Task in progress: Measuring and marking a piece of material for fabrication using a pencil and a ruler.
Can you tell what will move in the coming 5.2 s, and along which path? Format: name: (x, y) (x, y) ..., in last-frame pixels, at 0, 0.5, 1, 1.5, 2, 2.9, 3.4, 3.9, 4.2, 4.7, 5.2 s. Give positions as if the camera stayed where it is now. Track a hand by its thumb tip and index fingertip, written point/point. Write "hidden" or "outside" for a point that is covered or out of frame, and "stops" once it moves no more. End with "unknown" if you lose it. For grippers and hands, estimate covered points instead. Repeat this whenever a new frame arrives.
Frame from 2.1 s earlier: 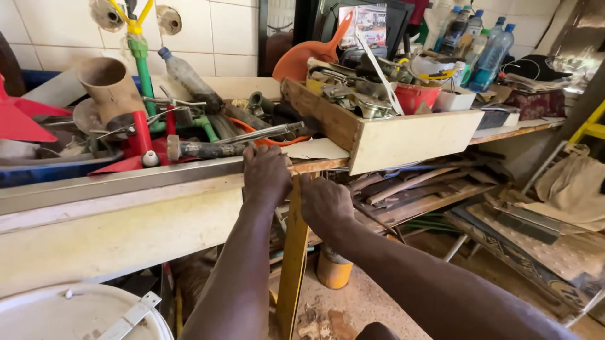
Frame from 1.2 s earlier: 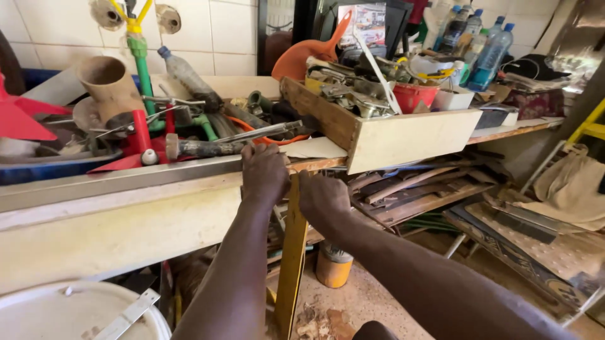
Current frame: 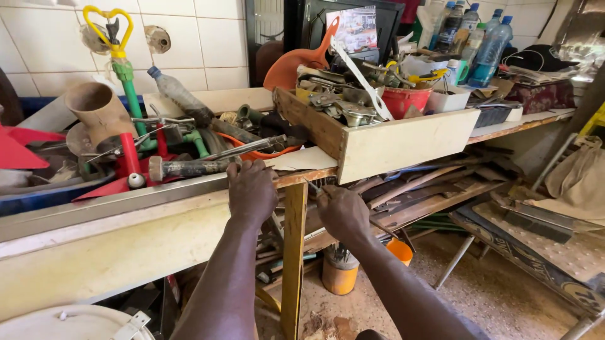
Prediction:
screwdriver: (317, 190) (312, 194) (314, 193) (311, 189) (307, 186) (302, 178) (302, 184) (305, 183) (307, 188) (319, 261) (289, 253)
left hand: (269, 184)/(272, 182) (267, 185)/(269, 184) (268, 185)/(271, 183) (268, 186)/(269, 183) (270, 183)/(271, 182) (267, 184)/(265, 176) (270, 183)/(268, 178) (272, 186)/(272, 179) (271, 189)/(269, 180) (270, 194)/(269, 175) (171, 183)/(167, 176)
right hand: (320, 192)/(321, 194) (313, 201)/(315, 192) (317, 202)/(320, 190) (321, 207)/(317, 189) (314, 199)/(314, 199) (310, 183)/(302, 193) (310, 196)/(314, 197) (309, 188)/(312, 198) (313, 195)/(315, 202) (332, 266)/(325, 269) (300, 266)/(299, 257)

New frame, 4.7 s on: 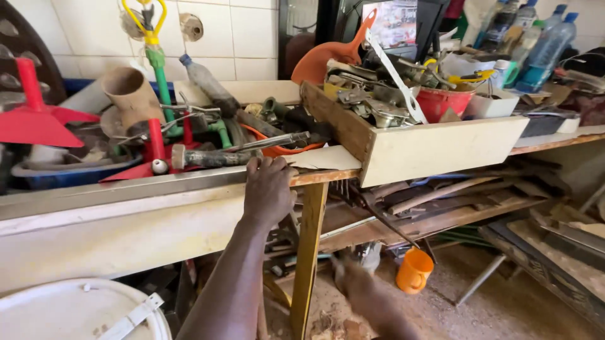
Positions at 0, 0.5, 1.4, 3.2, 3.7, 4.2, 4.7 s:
screwdriver: (336, 263) (305, 251) (260, 199) (263, 198) (265, 192) (260, 203) (258, 253)
left hand: (292, 191)/(292, 171) (198, 172)/(195, 166) (209, 188)/(177, 172) (200, 184)/(177, 182) (199, 184)/(178, 184) (198, 188)/(177, 187) (191, 197)/(170, 184)
right hand: (348, 270)/(341, 271) (316, 266)/(316, 256) (267, 211)/(273, 205) (270, 225)/(266, 200) (280, 216)/(279, 217) (266, 206)/(266, 209) (260, 240)/(250, 248)

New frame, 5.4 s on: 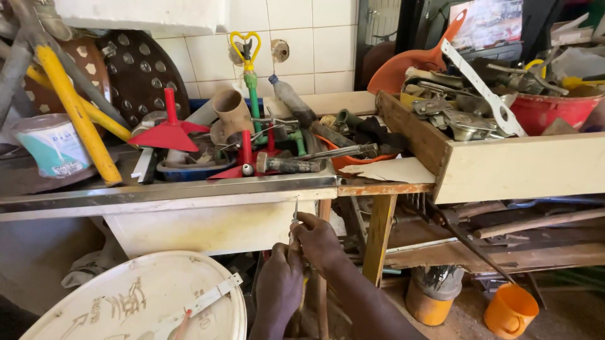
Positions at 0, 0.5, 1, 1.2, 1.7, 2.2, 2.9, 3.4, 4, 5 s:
screwdriver: (295, 225) (297, 222) (296, 225) (295, 220) (300, 223) (305, 204) (307, 193) (307, 194) (305, 201) (305, 202)
left hand: (296, 269)/(288, 247) (296, 245)/(292, 253) (282, 229)/(299, 260) (287, 232)/(305, 259) (305, 252)/(295, 261) (261, 150)/(251, 155) (268, 135)/(255, 144) (268, 142)/(257, 151) (266, 146)/(255, 152) (268, 144)/(261, 151)
right hand: (294, 224)/(298, 214) (294, 221)/(297, 215) (302, 213)/(291, 212) (300, 214)/(289, 211) (298, 214)/(285, 226) (299, 212)/(300, 214) (305, 195)/(308, 202) (307, 199)/(307, 205) (303, 207)/(311, 214) (301, 209)/(310, 207)

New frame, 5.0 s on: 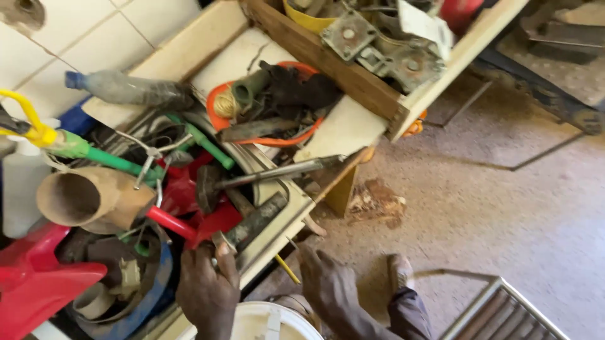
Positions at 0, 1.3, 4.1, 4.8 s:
right hand: (301, 258)/(300, 243) (297, 241)/(299, 251) unknown

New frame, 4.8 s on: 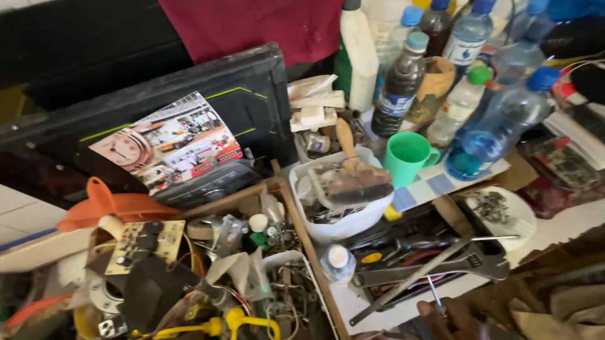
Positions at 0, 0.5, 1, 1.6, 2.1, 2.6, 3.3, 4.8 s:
screwdriver: hidden (413, 279) (436, 279) (430, 264) (413, 273) (423, 281) (342, 265) (402, 302)

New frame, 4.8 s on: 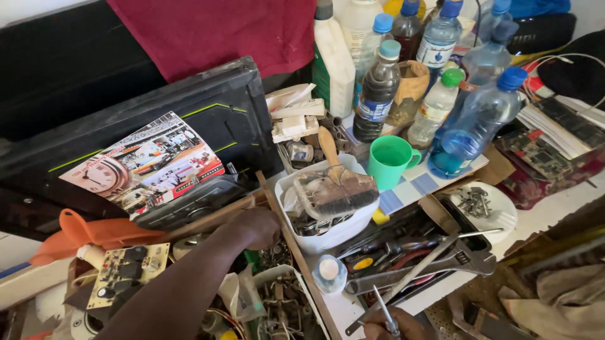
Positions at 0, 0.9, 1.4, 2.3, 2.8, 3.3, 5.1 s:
screwdriver: (386, 313) (361, 295) (301, 261) (201, 284) hidden hidden outside
left hand: (270, 240)/(270, 239) (266, 240)/(273, 242) (226, 246)/(224, 243) outside outside outside unknown
right hand: (371, 329)/(370, 320) (348, 310)/(350, 308) (288, 269)/(294, 257) (189, 316)/(210, 295) unknown

